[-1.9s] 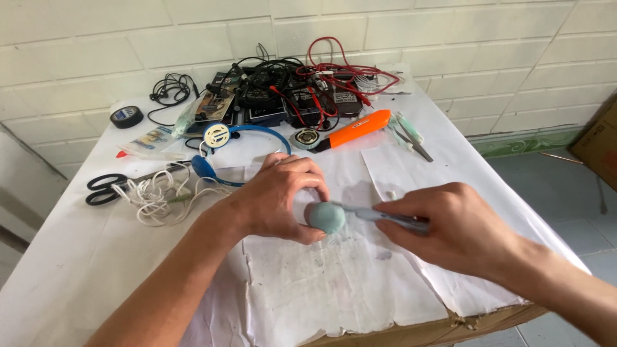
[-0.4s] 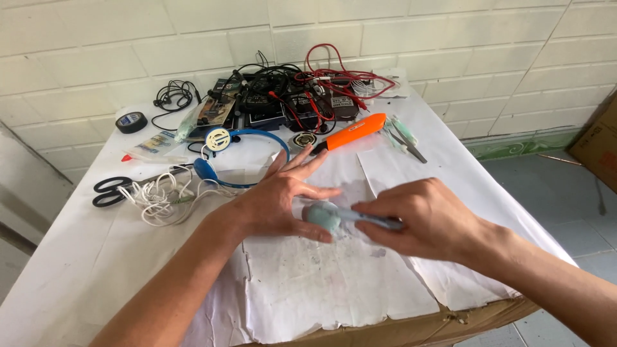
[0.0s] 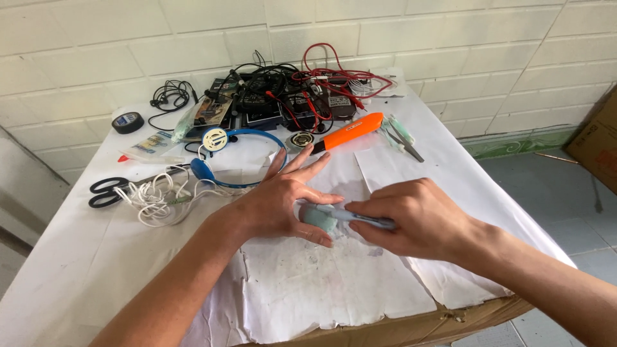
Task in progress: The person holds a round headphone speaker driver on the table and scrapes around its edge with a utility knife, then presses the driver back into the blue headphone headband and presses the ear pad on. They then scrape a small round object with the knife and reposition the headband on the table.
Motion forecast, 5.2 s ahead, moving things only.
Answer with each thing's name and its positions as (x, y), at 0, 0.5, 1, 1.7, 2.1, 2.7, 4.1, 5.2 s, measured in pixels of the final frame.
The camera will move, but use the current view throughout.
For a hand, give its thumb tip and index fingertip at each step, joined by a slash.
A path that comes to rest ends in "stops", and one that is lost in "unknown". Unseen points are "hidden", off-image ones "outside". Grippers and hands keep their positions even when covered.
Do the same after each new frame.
round speaker driver with pale green cover: (317, 217) (318, 217) (319, 219) (323, 217) (318, 223) (327, 224) (338, 193) (341, 190)
light blue utility knife: (353, 217) (355, 225) (364, 222) (372, 233) (361, 223) (391, 206) (384, 195) (382, 183)
left hand: (335, 251)/(342, 200) (334, 252)/(343, 201) (327, 237)/(340, 170) (330, 245)/(347, 195) (318, 249)/(321, 212) (339, 255)/(335, 206) (343, 217)/(352, 174) (352, 219)/(360, 169)
right hand: (354, 226)/(349, 217) (348, 228)/(341, 221) (368, 228)/(361, 216) (372, 237)/(363, 228) (358, 225)/(363, 231) (389, 208)/(388, 210) (391, 209)/(378, 182) (395, 198)/(380, 177)

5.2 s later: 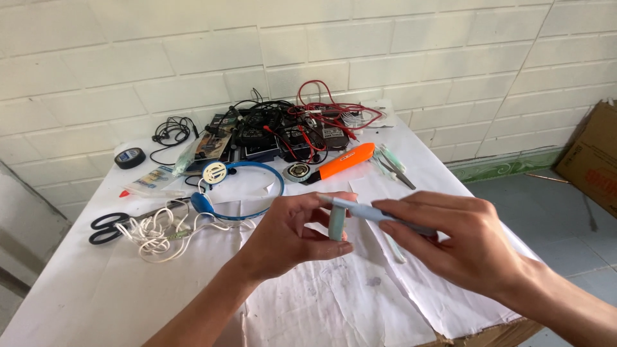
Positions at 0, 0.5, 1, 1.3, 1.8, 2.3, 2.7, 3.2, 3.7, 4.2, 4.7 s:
round speaker driver with pale green cover: (337, 222) (331, 207) (323, 205) (318, 204) (313, 201) (315, 203) (310, 193) (314, 198) (309, 197) stops
light blue utility knife: (376, 215) (366, 215) (362, 210) (354, 205) (350, 213) (352, 203) (355, 187) (349, 189) (347, 185) (341, 181) (349, 183)
left hand: (349, 250)/(355, 200) (345, 237)/(348, 192) (343, 228)/(343, 190) (337, 227)/(335, 191) (332, 227)/(330, 183) (333, 227)/(327, 183) (330, 218)/(321, 173) (332, 217)/(328, 203) (332, 222)/(326, 191) (332, 221)/(327, 196) (329, 220)/(333, 198)
right hand: (388, 229)/(373, 209) (381, 231)/(366, 209) (374, 220)/(359, 201) (364, 213)/(351, 197) (362, 218)/(344, 201) (360, 210)/(348, 195) (361, 197)/(349, 182) (355, 194)/(340, 179) (352, 190)/(337, 177) (349, 186)/(335, 174) (353, 189)/(341, 177)

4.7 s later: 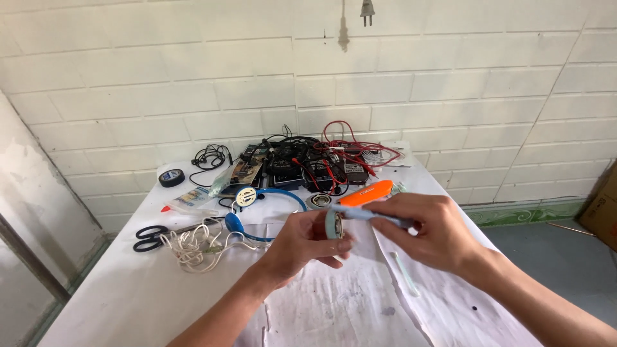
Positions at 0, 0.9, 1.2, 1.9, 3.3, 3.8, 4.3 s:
round speaker driver with pale green cover: (334, 225) (327, 226) (309, 219) (364, 282) (366, 214) stops
light blue utility knife: (369, 215) (361, 231) (433, 229) (410, 250) stops
blue headphone headband: (266, 213) (266, 213) (266, 213) (266, 213) (266, 213) (266, 213) (278, 188)
left hand: (350, 246)/(353, 228) (347, 251)/(349, 218) (327, 212)/(320, 196) (367, 245)/(372, 261) unknown
right hand: (373, 220)/(362, 209) (368, 238)/(355, 225) (417, 231)/(415, 220) (358, 305)/(359, 269) unknown

